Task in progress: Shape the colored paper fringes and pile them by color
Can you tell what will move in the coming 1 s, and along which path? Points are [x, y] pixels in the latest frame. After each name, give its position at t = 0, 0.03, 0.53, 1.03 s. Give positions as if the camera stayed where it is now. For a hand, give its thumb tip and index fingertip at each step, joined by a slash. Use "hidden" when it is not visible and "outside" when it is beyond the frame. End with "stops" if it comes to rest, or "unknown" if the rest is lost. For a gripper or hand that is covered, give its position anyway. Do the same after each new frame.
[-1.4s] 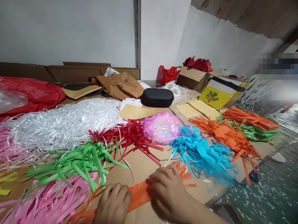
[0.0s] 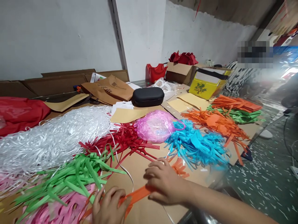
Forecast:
right hand: [147, 191]/[147, 185] [147, 194]/[147, 187] [145, 186]/[148, 186] [151, 182]/[152, 182]

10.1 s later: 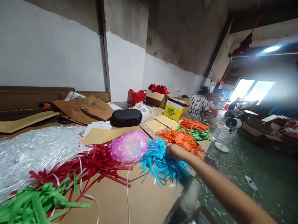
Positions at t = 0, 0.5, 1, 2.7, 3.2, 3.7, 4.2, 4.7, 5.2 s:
blue paper fringe: [161, 148] [142, 164] [98, 202] hidden outside outside outside outside outside

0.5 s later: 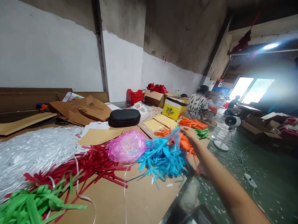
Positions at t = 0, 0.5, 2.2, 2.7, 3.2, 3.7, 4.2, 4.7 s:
blue paper fringe: [138, 164] [92, 204] hidden outside outside outside outside outside

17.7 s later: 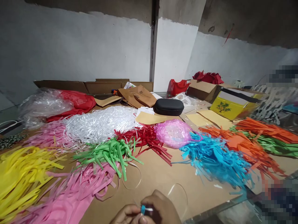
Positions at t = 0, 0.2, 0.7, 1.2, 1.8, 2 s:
blue paper fringe: [143, 210] [145, 214] [222, 158] [212, 155] stops
white ribbon: [176, 186] [175, 185] [235, 107] [195, 146] stops
bunch of red paper fringes: [143, 137] [143, 137] [143, 137] [137, 132] stops
right hand: [142, 220]/[139, 207] [143, 222]/[137, 214] [254, 94]/[231, 103] [138, 144]/[138, 143] [139, 144]/[140, 146] [138, 141]/[141, 144]

